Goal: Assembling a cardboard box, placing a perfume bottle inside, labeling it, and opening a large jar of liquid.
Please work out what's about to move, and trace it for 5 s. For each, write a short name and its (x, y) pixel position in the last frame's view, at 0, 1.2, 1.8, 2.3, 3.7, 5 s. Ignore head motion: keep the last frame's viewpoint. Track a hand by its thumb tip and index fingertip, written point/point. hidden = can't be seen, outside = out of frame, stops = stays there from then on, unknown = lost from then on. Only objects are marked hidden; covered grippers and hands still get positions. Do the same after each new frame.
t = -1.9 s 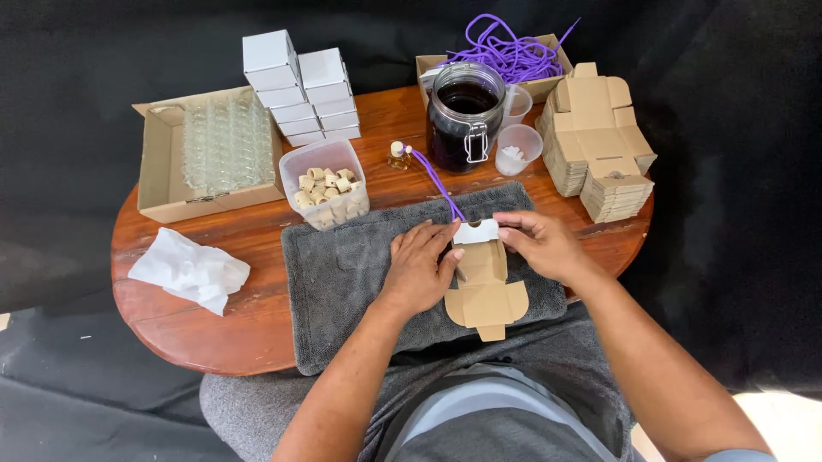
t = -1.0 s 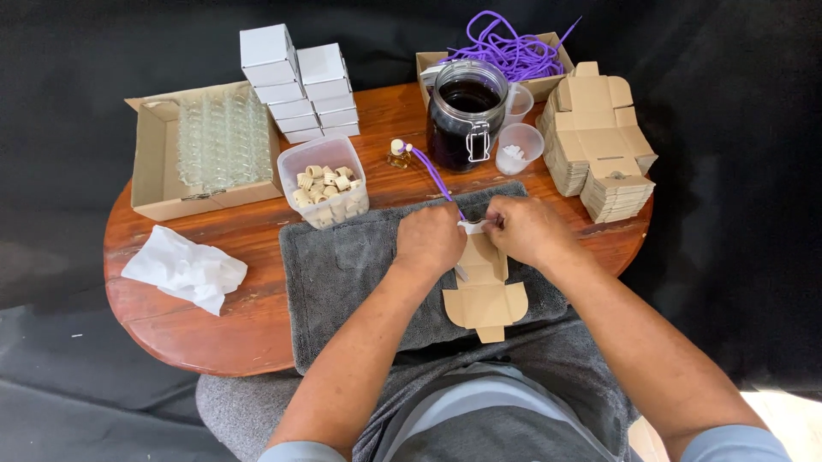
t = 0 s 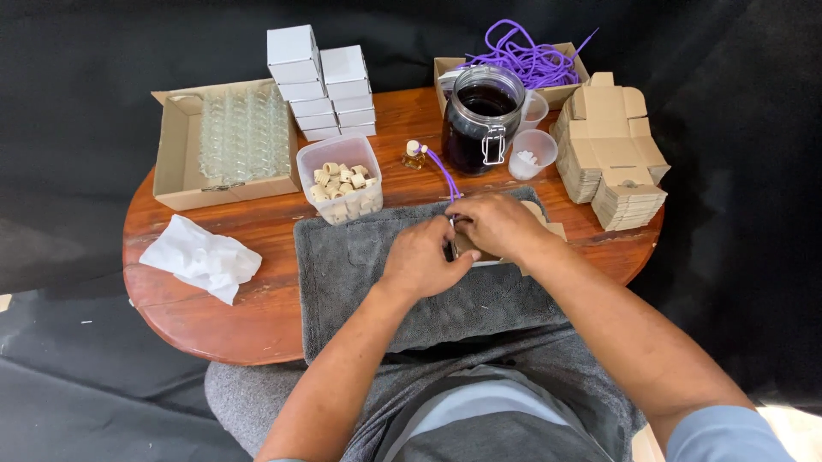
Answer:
small white folding cardboard box: (480, 252) (486, 239) (484, 237) (487, 234) (484, 251) (473, 234)
small perfume bottle with purple cord: (414, 157) (414, 157) (414, 157) (418, 155) (483, 213) (475, 260)
left hand: (469, 254)/(452, 242) (475, 269)/(465, 211) (470, 234)/(462, 191) (403, 151)/(404, 152) (498, 202)/(486, 211) (480, 282)/(472, 276)
right hand: (463, 222)/(446, 215) (519, 256)/(500, 227) (512, 245)/(504, 235) (517, 233)/(509, 226) (487, 233)/(499, 184) (489, 268)/(466, 244)

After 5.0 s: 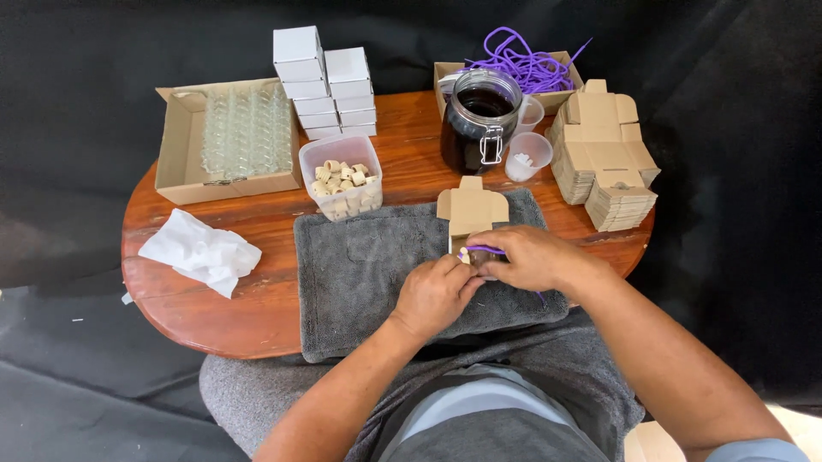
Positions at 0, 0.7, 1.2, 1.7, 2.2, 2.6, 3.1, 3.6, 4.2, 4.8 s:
left hand: (477, 280)/(470, 274) (483, 275)/(476, 252) (488, 280)/(474, 253) (465, 252)/(465, 243) (464, 255)/(466, 248) (475, 276)/(467, 253) (477, 274)/(474, 245) (483, 277)/(471, 238) (479, 275)/(476, 251) (477, 280)/(473, 248)
right hand: (487, 264)/(464, 241) (525, 254)/(506, 237) (506, 264)/(487, 258) (479, 242)/(470, 240) (493, 246)/(482, 240) (489, 247)/(477, 247) (496, 255)/(484, 251) (492, 262)/(484, 250) (484, 266)/(482, 253) (484, 267)/(481, 263)

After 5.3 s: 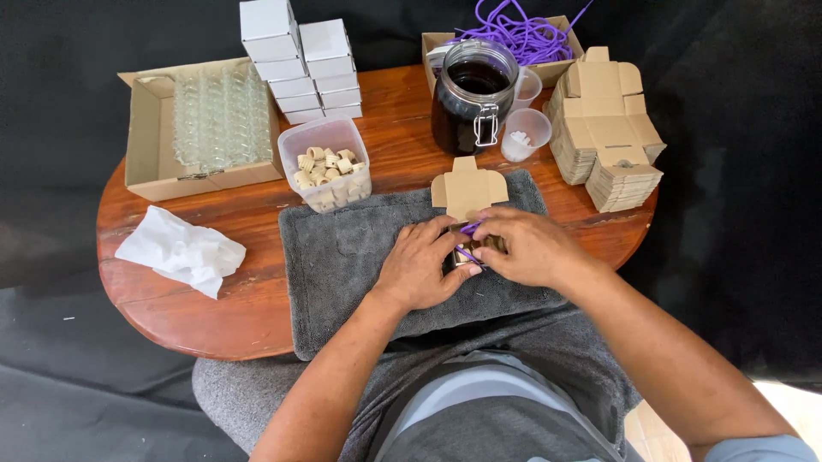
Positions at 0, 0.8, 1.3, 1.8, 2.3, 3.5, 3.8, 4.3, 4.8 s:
left hand: (476, 271)/(466, 240) (477, 269)/(468, 236) (478, 267)/(466, 237) (474, 270)/(465, 240) (473, 270)/(459, 246) (479, 266)/(462, 231) (472, 265)/(457, 238) (471, 268)/(444, 196) (467, 268)/(452, 213)
right hand: (485, 252)/(477, 240) (477, 245)/(474, 242) (485, 239)/(475, 234) (471, 256)/(485, 268) (476, 255)/(483, 256) (500, 189)/(491, 180) (498, 208)/(492, 197) (497, 232)/(516, 184) (481, 267)/(471, 262)

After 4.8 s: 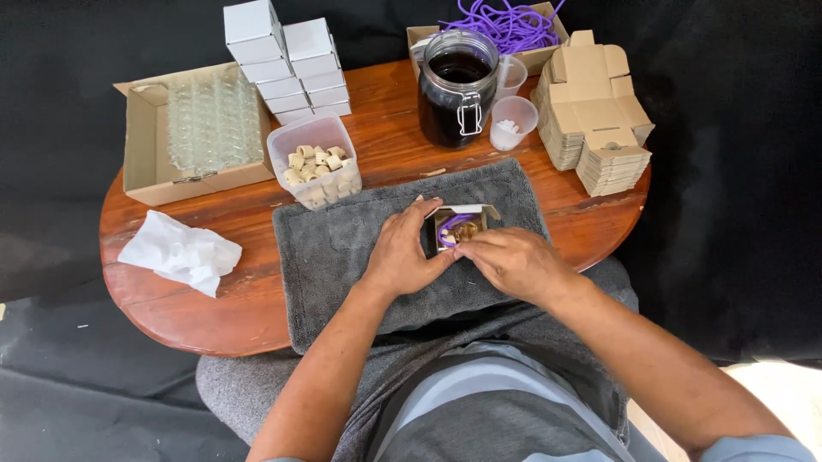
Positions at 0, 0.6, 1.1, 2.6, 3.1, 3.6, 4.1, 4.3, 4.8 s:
left hand: (457, 257)/(440, 203) (458, 258)/(435, 207) (458, 258)/(436, 206) (425, 223)/(426, 196) (427, 218)/(430, 201) (429, 211)/(431, 197) (430, 223)/(429, 202) (432, 224)/(429, 203) (438, 244)/(429, 209)
right hand: (469, 254)/(460, 250) (464, 232)/(453, 234) (466, 240)/(456, 231) (494, 201)/(477, 191) (494, 201)/(478, 192) (491, 194)/(479, 187) (489, 200)/(475, 193) (491, 202)/(477, 194) (494, 204)/(478, 200)

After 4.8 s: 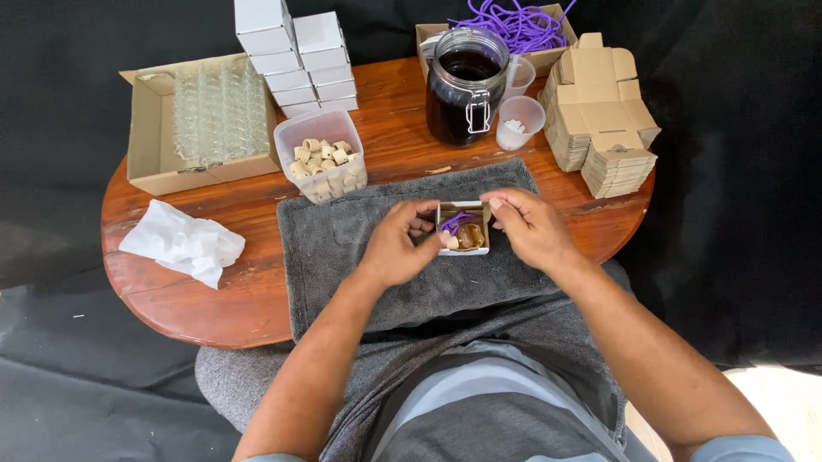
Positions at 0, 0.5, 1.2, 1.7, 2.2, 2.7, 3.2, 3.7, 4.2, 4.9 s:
small white folding cardboard box: (464, 228) (464, 218) (459, 206) stops
left hand: (442, 240)/(433, 206) (444, 247)/(441, 198) (447, 234)/(443, 190) (448, 233)/(444, 189) (451, 233)/(444, 189) (447, 213)/(442, 191) (449, 216)/(443, 190) (449, 217)/(443, 191) (450, 218)/(443, 191) (445, 236)/(440, 190)
right hand: (499, 202)/(483, 198) (505, 205)/(482, 191) (481, 219)/(473, 199) (476, 213)/(471, 199) (474, 216)/(469, 204) (484, 210)/(480, 196) (482, 211)/(479, 198) (482, 213)/(479, 200) (481, 214)/(477, 201) (478, 218)/(467, 209)

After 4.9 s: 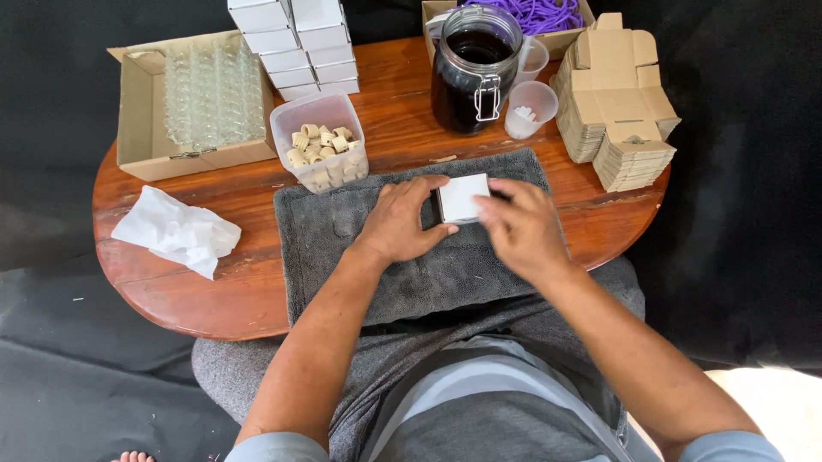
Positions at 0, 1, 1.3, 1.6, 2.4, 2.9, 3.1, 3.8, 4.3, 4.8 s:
small white folding cardboard box: (464, 199) (464, 197) (456, 197) (463, 201) (466, 217) (473, 214) (472, 215) (454, 203) (363, 46) outside
left hand: (450, 229)/(446, 181) (449, 229)/(442, 174) (445, 229)/(439, 168) (441, 221)/(442, 165) (477, 249)/(454, 197) (481, 246)/(454, 194) (482, 249)/(455, 195) (464, 239)/(437, 168) (453, 217)/(448, 193) (453, 214)/(450, 197)
right hand: (485, 212)/(473, 202) (465, 243)/(466, 212) (439, 220)/(436, 191) (471, 215)/(462, 184) (468, 209)/(468, 211) (487, 234)/(483, 226) (501, 225)/(498, 216) (472, 214)/(475, 182) (383, 62)/(389, 26) outside

